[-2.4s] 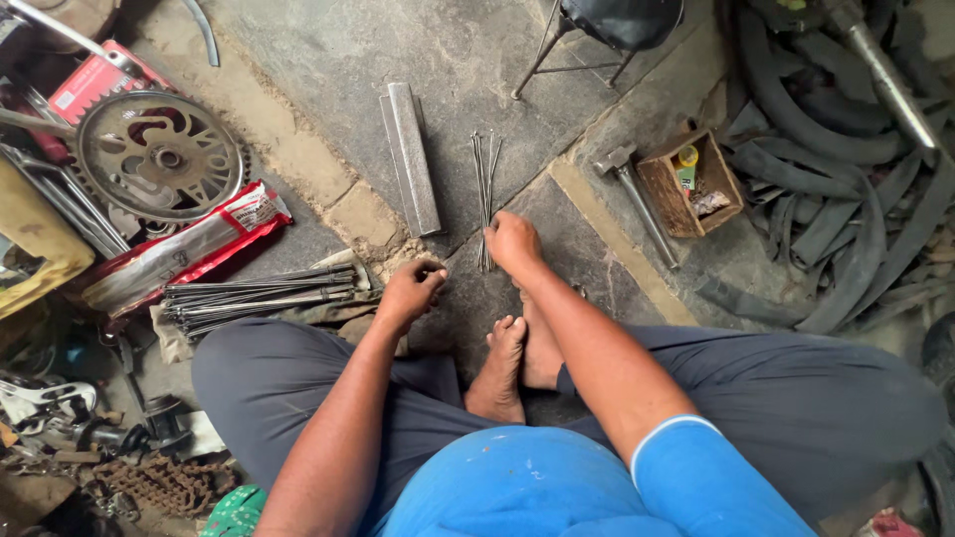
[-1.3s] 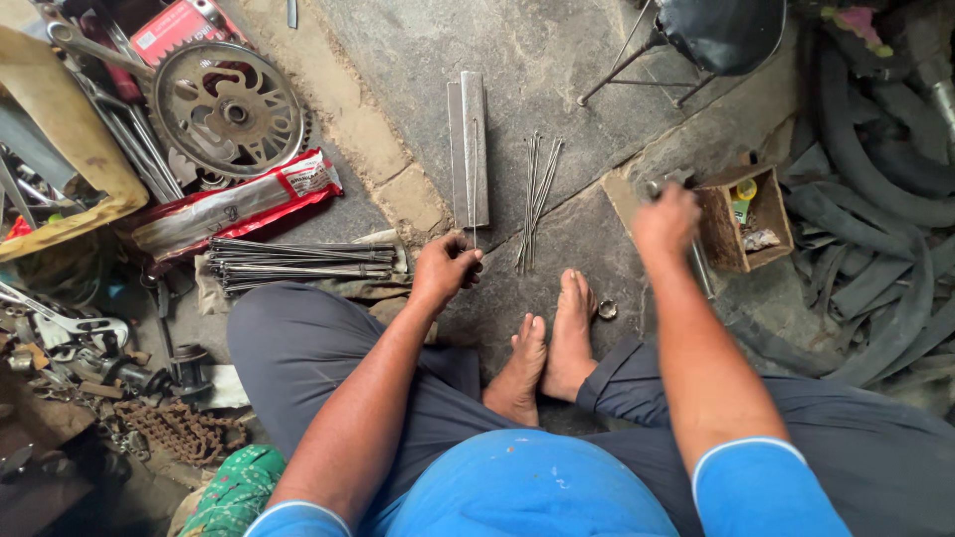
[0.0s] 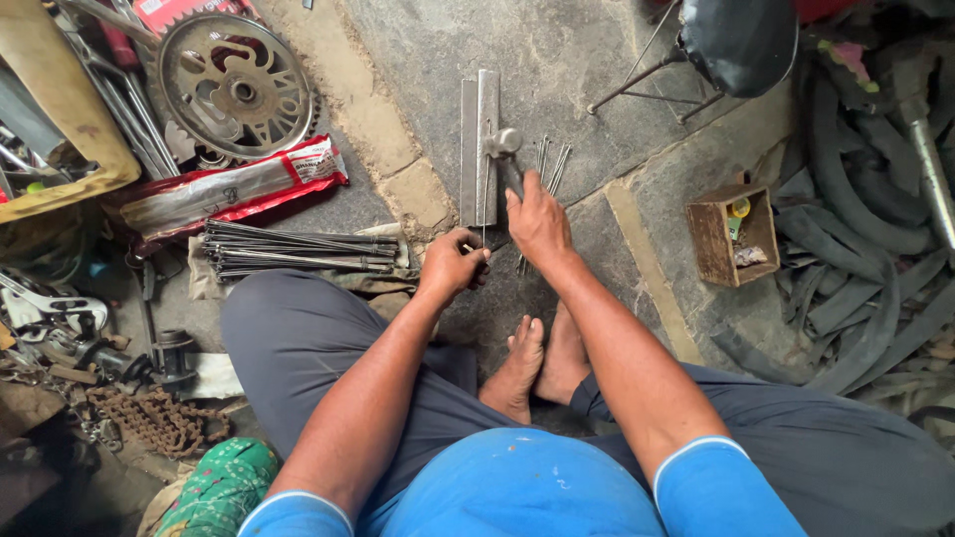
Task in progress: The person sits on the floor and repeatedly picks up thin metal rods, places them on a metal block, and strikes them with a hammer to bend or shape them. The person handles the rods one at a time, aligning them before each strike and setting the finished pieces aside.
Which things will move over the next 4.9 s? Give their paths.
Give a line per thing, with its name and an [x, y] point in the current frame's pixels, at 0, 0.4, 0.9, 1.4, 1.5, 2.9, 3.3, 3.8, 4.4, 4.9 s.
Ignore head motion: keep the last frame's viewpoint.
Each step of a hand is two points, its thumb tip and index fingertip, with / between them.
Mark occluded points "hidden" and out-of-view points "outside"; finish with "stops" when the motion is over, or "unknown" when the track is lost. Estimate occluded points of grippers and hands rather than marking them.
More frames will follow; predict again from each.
metal hammer: [513, 175] [513, 178] [527, 168] [526, 162] [533, 165] [540, 192] [514, 225] [515, 216] [517, 175] [521, 172]
right hand: [511, 187]/[523, 183] [513, 193]/[526, 190] [520, 186]/[536, 181] [520, 180]/[532, 179] [522, 182]/[535, 181] [528, 206]/[542, 204] [514, 235]/[526, 223] [511, 229]/[524, 216] [513, 187]/[528, 181] [517, 190]/[530, 183]

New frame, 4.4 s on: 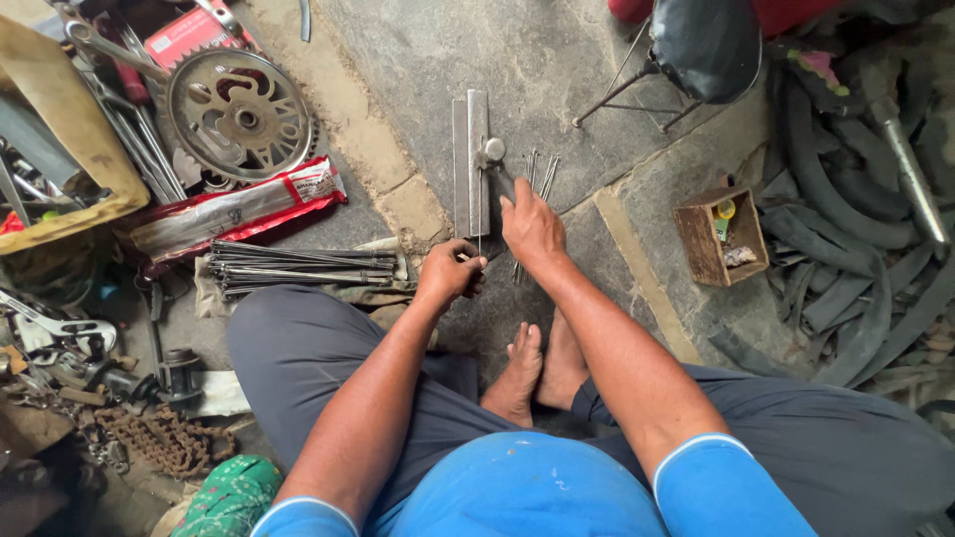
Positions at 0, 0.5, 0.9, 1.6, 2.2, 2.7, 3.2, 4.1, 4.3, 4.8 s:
metal hammer: [506, 183] [510, 180] [539, 209] [523, 200] [510, 202] [509, 200] [542, 206] [514, 190] [506, 202] [502, 205]
left hand: [483, 258]/[479, 259] [483, 259]/[478, 261] [483, 259]/[477, 263] [469, 257]/[461, 257] [469, 261]/[461, 264] [471, 264]/[462, 270] [473, 271]/[465, 275] [479, 264]/[473, 268] stops
right hand: [504, 197]/[518, 191] [508, 199]/[520, 192] [530, 223]/[541, 225] [515, 213]/[528, 212] [508, 217]/[520, 201] [507, 212]/[520, 199] [529, 214]/[543, 214] [509, 204]/[519, 200] [504, 213]/[514, 205] [503, 218]/[515, 198]

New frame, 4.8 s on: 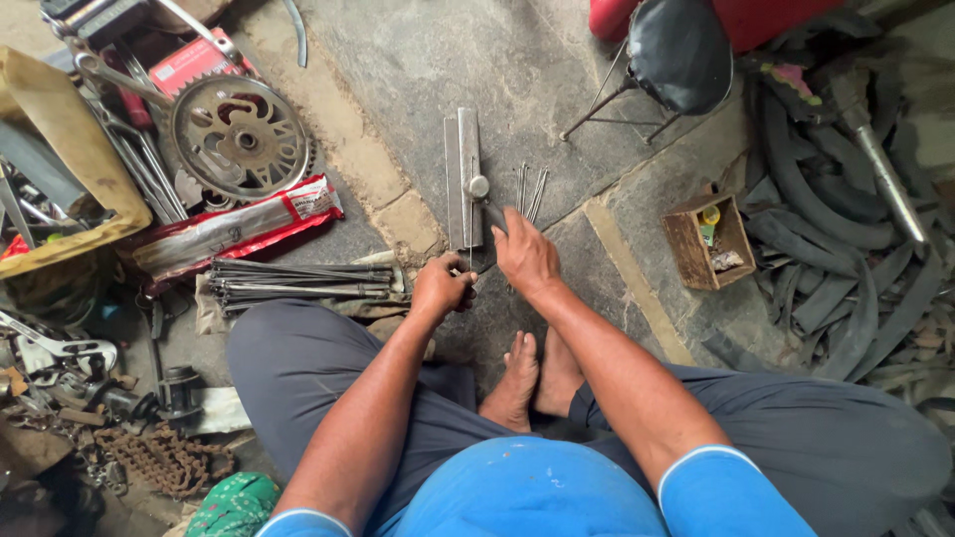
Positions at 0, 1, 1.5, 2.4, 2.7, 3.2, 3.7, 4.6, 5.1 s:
metal hammer: [494, 215] [553, 205] [511, 246] [553, 212] [611, 254] [610, 255] [610, 255] [585, 213] [493, 192]
thin metal spoke: [472, 215] [474, 206] [475, 195] [474, 200] [485, 208] [488, 234] [468, 202] stops
left hand: [475, 274]/[469, 276] [478, 265]/[476, 265] [479, 256]/[478, 258] [483, 261]/[484, 261] [495, 265]/[500, 265] [477, 252]/[487, 252] [475, 263]/[479, 262] stops
right hand: [496, 228]/[507, 209] [542, 215]/[557, 203] [508, 259]/[516, 234] [543, 223]/[558, 212] [592, 231]/[600, 225] [494, 238]/[485, 224] [526, 215]/[524, 190] [571, 219]/[586, 210] [497, 204]/[505, 174]

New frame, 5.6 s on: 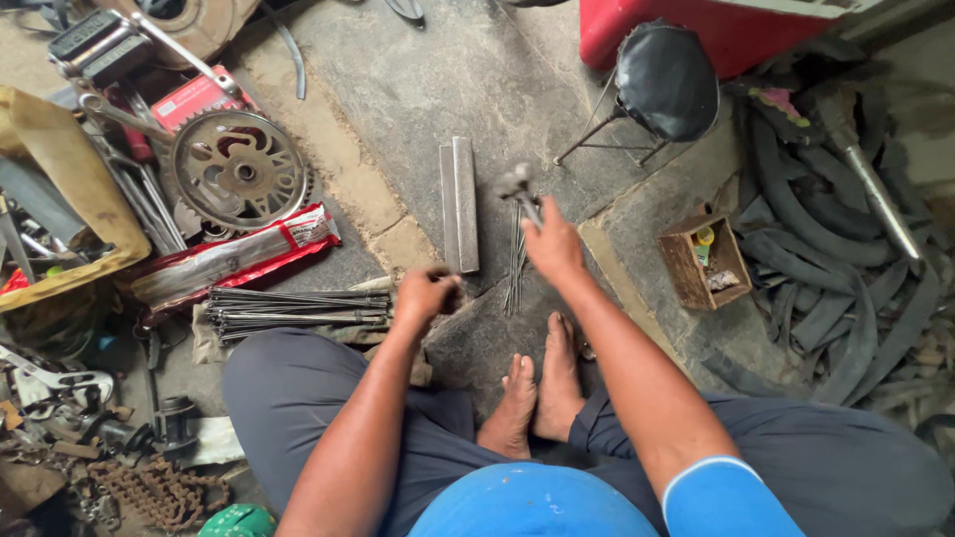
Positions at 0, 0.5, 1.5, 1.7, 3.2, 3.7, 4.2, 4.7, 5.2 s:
metal hammer: [531, 210] [628, 266] [623, 272] [623, 272] [530, 210] [489, 203] [491, 238] [493, 258] [492, 225]
thin metal spoke: [441, 223] [418, 217] stops
thin metal spoke: hidden hidden [526, 244] [524, 241] [466, 224] stops
left hand: [457, 278]/[458, 278] [428, 272]/[414, 262] [444, 267]/[444, 270] [455, 265]/[456, 271] [471, 285]/[474, 288] stops
right hand: [526, 224]/[541, 204] [609, 250]/[619, 242] [525, 239]/[536, 243] [528, 225]/[536, 226] [523, 225]/[537, 228] [491, 225]/[503, 223] [494, 252]/[506, 241] [497, 267]/[508, 255] [493, 241]/[508, 237]

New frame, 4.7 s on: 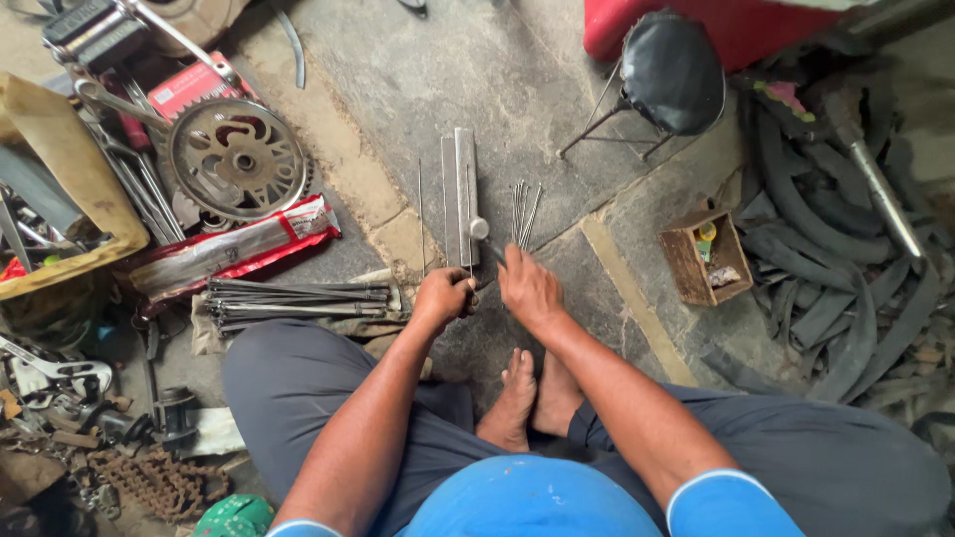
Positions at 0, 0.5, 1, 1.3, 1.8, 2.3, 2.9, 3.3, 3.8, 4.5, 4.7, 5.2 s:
metal hammer: [497, 252] [496, 219] [504, 187] [493, 194] [496, 209] [612, 261] [612, 269] [612, 269] [613, 261] [496, 189] [488, 194] [494, 221]
thin metal spoke: [470, 213] [470, 217] [470, 218] [471, 219] [472, 221] [483, 226] [493, 251] [472, 220] stops
right hand: [500, 261]/[511, 250] [496, 235]/[511, 231] [504, 209]/[515, 208] [492, 212]/[507, 207] [496, 224]/[511, 218] [595, 250]/[608, 245] [503, 236]/[494, 226] [535, 225]/[538, 197] [600, 262]/[622, 253] [498, 206]/[507, 188] [492, 210]/[500, 185] [498, 235]/[507, 209]

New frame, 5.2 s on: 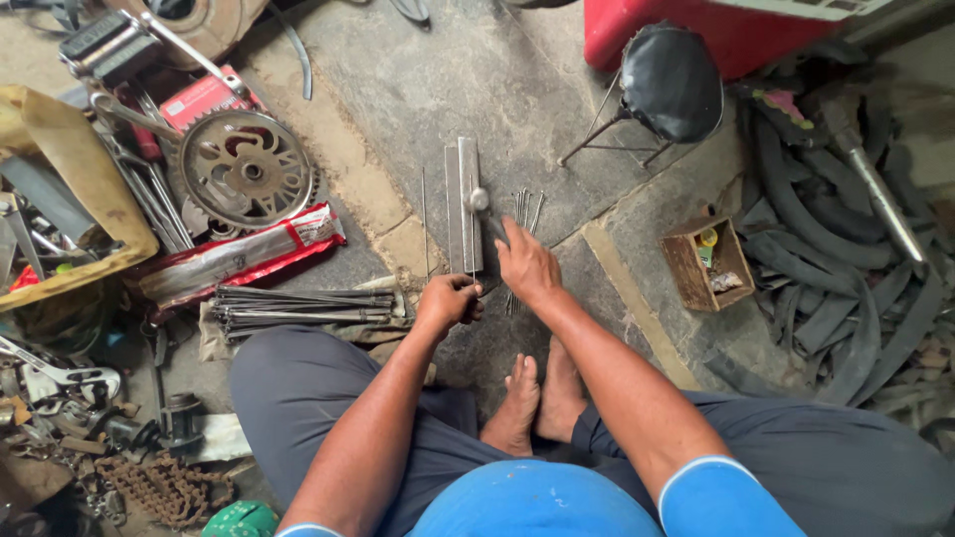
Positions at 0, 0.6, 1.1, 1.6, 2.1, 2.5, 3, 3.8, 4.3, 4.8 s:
metal hammer: [495, 227] [503, 230] [622, 269] [627, 274] [627, 274] [627, 274] [627, 274] [598, 241] [499, 236] [498, 239]
thin metal spoke: [473, 228] [473, 227] [425, 218] [434, 212] stops
thin metal spoke: hidden hidden hidden [531, 248] [528, 244] [503, 253] [487, 223] [470, 224] stops
left hand: [480, 286]/[482, 287] [475, 283]/[477, 285] [429, 267]/[416, 263] [432, 263]/[425, 262] [441, 246]/[454, 258] [464, 268]/[471, 273] [478, 286]/[480, 289] [472, 278]/[477, 283] stops
right hand: [500, 240]/[508, 215] [505, 246]/[512, 231] [604, 260]/[614, 261] [519, 257]/[531, 260] [527, 252]/[527, 240] [537, 245]/[532, 240] [538, 225]/[539, 198] [581, 245]/[597, 247] [498, 250]/[513, 245] [501, 248]/[515, 242]

